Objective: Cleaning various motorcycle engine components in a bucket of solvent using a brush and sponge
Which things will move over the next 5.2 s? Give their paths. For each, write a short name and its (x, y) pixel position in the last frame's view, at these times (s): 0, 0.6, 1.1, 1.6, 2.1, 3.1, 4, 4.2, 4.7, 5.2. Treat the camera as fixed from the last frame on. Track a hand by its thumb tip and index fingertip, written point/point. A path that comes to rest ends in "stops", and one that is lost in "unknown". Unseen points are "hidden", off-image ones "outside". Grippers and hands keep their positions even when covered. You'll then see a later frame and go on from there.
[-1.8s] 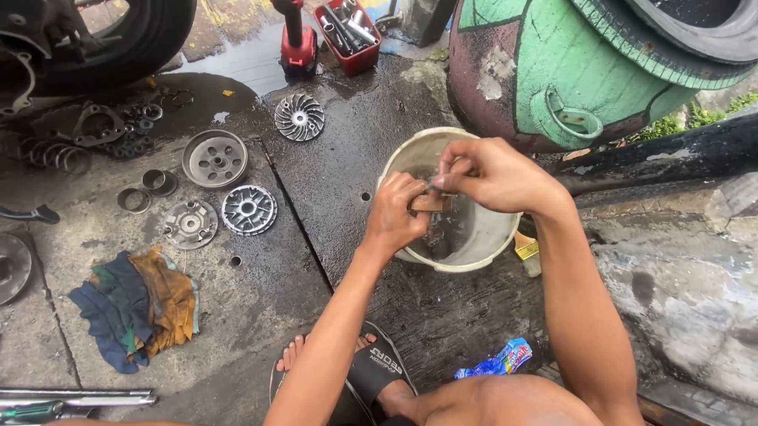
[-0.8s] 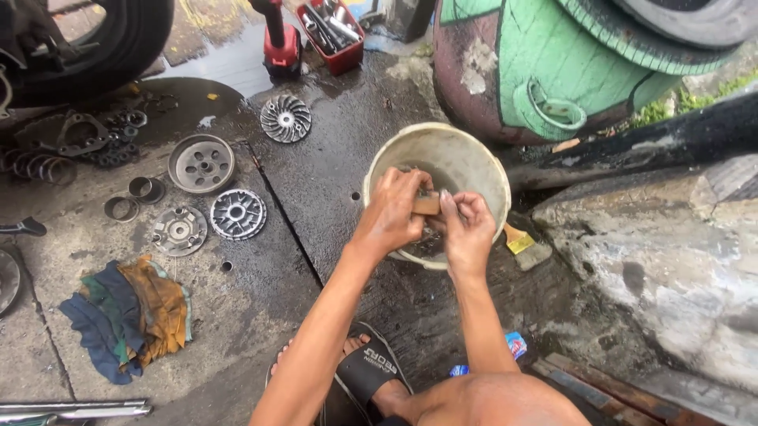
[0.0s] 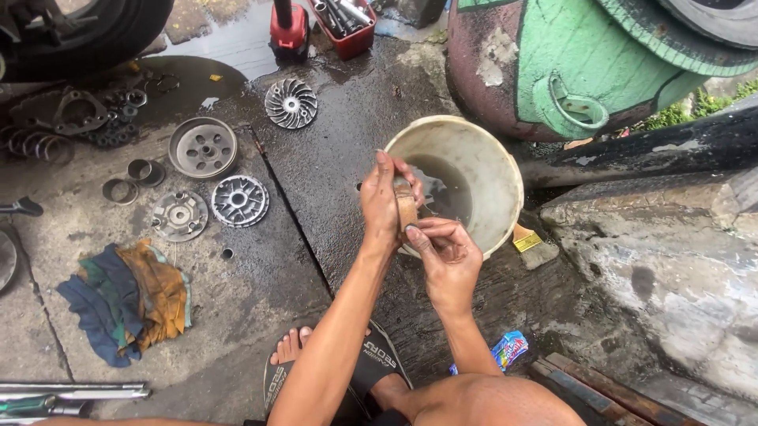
curved metal clutch shoe: (405, 204) (403, 203) (402, 203) (403, 204) (409, 206) (405, 206) (404, 200) (403, 201) (432, 204) hidden
worn brown-handled paintbrush: hidden hidden hidden hidden hidden hidden hidden hidden (508, 163) (535, 236)
small scrap of abrasive pad: (411, 228) (411, 207) (418, 213) (410, 206) (419, 203) (420, 210) hidden hidden hidden hidden
left hand: (377, 153)/(406, 168) (378, 147)/(400, 160) (374, 149)/(396, 161) (381, 152)/(399, 163) (388, 150)/(405, 164) (372, 152)/(393, 163) (371, 145)/(398, 158) (369, 145)/(401, 158) (442, 162)/(429, 158) (414, 206)/(415, 205)
right hand: (408, 228)/(418, 235) (412, 207)/(422, 211) (419, 214)/(427, 217) (411, 211)/(420, 214) (420, 203)/(426, 210) (421, 214)/(425, 219) (436, 166)/(440, 169) (415, 209)/(421, 205) (474, 163)/(474, 149) (525, 225)/(534, 220)

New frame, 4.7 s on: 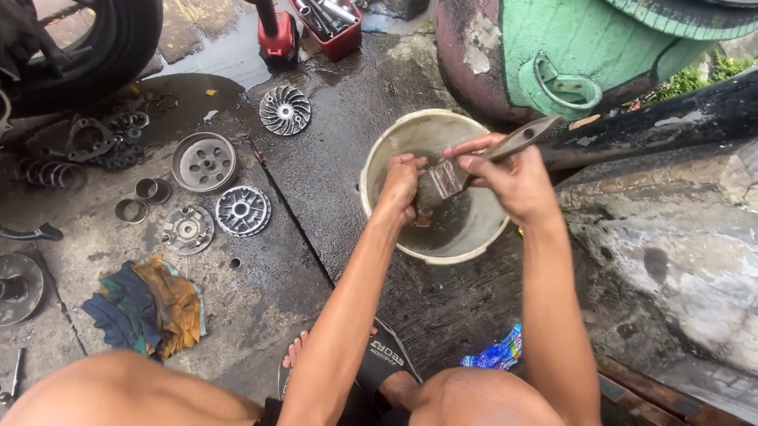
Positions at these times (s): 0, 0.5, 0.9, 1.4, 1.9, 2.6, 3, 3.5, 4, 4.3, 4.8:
worn brown-handled paintbrush: (486, 157) (523, 228) (537, 323) (527, 347) (573, 296) (580, 242) (566, 211) (527, 201) (518, 207) (496, 204) (598, 208)
blue detergent packet: (495, 353) (495, 353) (495, 353) (518, 366) (567, 294) (441, 224) (475, 243) (473, 230) (489, 239) (477, 216) (518, 291)
left hand: (428, 160)/(417, 157) (412, 205)/(413, 204) (428, 234)/(428, 228) (420, 230)/(417, 217) (508, 272)/(511, 215) (421, 178)/(447, 173) (441, 201)/(443, 214) (448, 202)/(430, 203) (462, 214)/(440, 201) (453, 198)/(427, 179) (493, 295)/(489, 237)
right hand: (451, 161)/(451, 146) (511, 218)/(521, 211) (522, 323)/(514, 311) (511, 350)/(515, 369) (543, 272)/(548, 269) (642, 226)/(573, 206) (574, 207)/(573, 183) (540, 190)/(524, 182) (532, 184)/(515, 183) (504, 185)/(489, 193) (616, 201)/(586, 198)

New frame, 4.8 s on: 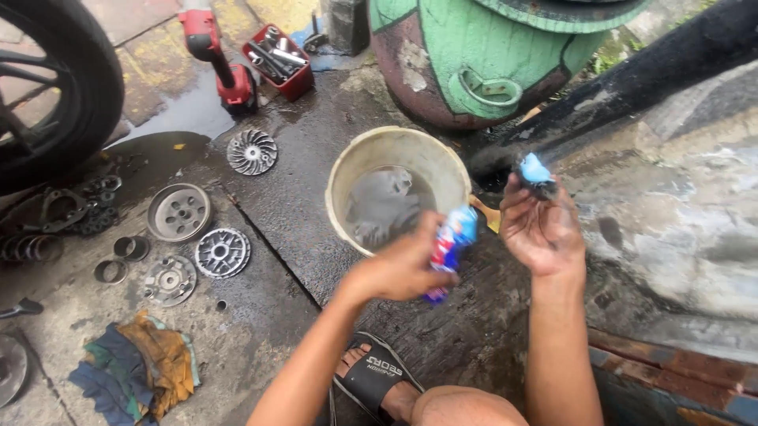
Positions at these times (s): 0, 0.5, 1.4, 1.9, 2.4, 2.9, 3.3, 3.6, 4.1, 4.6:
worn brown-handled paintbrush: (537, 183) (530, 185) (474, 190) (433, 205) (432, 209) (420, 217) (421, 218) (439, 216) (535, 243) (532, 236)
blue detergent packet: (450, 251) (459, 308) (442, 301) stops
small dark metal part: hidden hidden hidden (402, 190) (396, 200) (387, 198) (389, 193) (395, 196) hidden hidden
left hand: (455, 275)/(446, 224) (469, 316)/(460, 281) (435, 187)/(429, 189) (425, 192)/(395, 173) (426, 211)/(399, 166) (415, 210)/(407, 157) (419, 191)/(404, 155) (427, 195)/(409, 154) (404, 219)/(395, 211) (392, 207)/(386, 207)
right hand: (549, 175)/(525, 177) (543, 186)/(520, 188) (482, 180)/(467, 182) (430, 197)/(417, 195) (424, 203)/(426, 209) (432, 191)/(421, 205) (431, 194)/(416, 204) (438, 200)/(423, 201) (536, 222)/(520, 226) (540, 223)/(516, 226)

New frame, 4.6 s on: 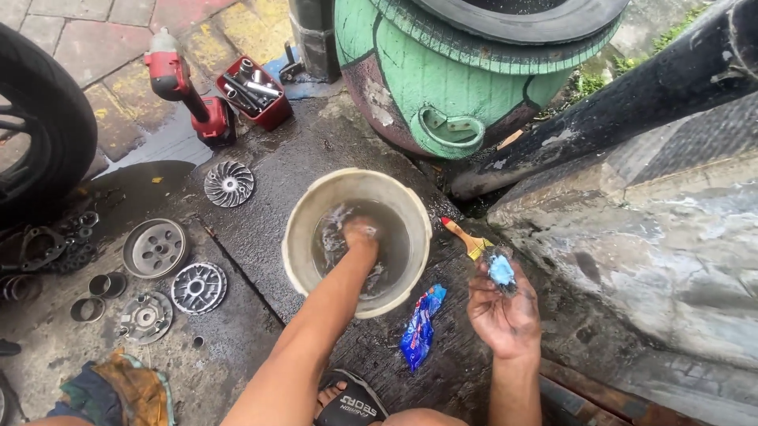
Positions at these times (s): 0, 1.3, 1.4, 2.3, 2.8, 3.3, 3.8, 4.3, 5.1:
curved metal clutch shoe: hidden hidden hidden (313, 234) (332, 235) (338, 239) (339, 242) (338, 242) (340, 234)
worn brown-handled paintbrush: (501, 273) (517, 268) (516, 264) (383, 246) (382, 239) (361, 263) (374, 230) (378, 227) (373, 231)
left hand: (372, 232)/(367, 231) (361, 274)/(355, 249) (352, 271)/(348, 267) (297, 205)/(323, 200) (320, 213)/(352, 209) (334, 218)/(355, 210) (330, 216)/(351, 203) stops
right hand: (510, 260)/(485, 263) (519, 255)/(497, 254) (521, 250)/(496, 251) (387, 249)/(383, 242) (345, 244)/(355, 227) (344, 255)/(334, 256) (352, 234)/(347, 226) (351, 237)/(345, 229) (344, 236)/(338, 227)

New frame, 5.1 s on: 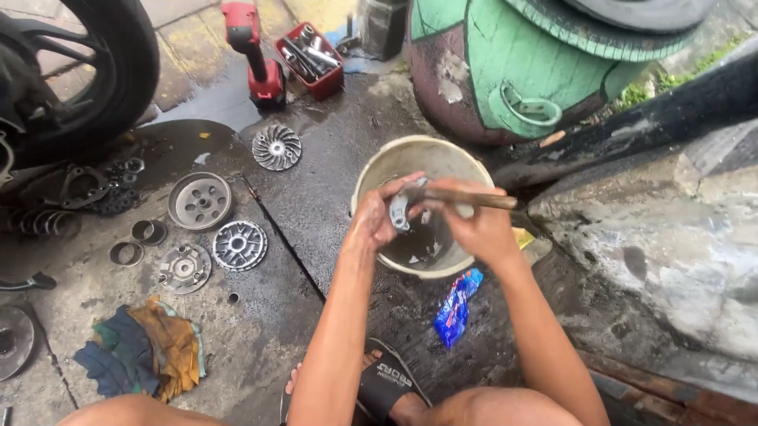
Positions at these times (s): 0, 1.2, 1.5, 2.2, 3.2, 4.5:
worn brown-handled paintbrush: (459, 198) (467, 205) (460, 213) (469, 197) (451, 243) (436, 279)
left hand: (400, 184)/(418, 174) (393, 180)/(406, 171) (399, 181)/(411, 174) (403, 167)/(417, 187) (399, 166)/(418, 170) (395, 172)/(410, 171)
right hand: (428, 201)/(426, 190) (429, 204)/(438, 192) (411, 214)/(416, 188) (438, 193)/(440, 181) (411, 240)/(399, 234) (407, 256)/(385, 251)

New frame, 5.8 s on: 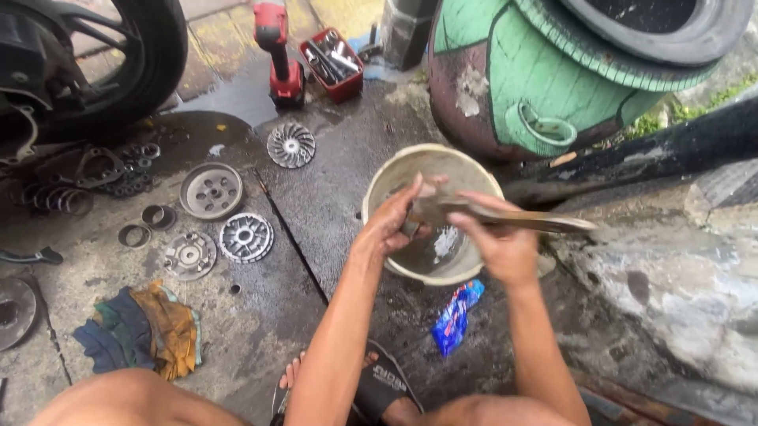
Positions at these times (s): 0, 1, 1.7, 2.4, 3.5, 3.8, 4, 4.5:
worn brown-handled paintbrush: (491, 217) (466, 234) (493, 201) (459, 237) (460, 222) (449, 239) (473, 239) (469, 232)
left hand: (422, 174)/(433, 181) (407, 173)/(420, 175) (413, 177)/(445, 182) (422, 179)/(447, 187) (423, 185)/(430, 183) (401, 169)/(432, 182) (383, 163)/(437, 187) (370, 161)/(425, 178)
right hand: (440, 219)/(453, 196) (433, 229)/(434, 218) (458, 199)/(472, 188) (445, 228)/(429, 211) (432, 213)/(434, 209) (417, 225)/(409, 219) (438, 237)/(432, 225) (434, 228)/(426, 223)

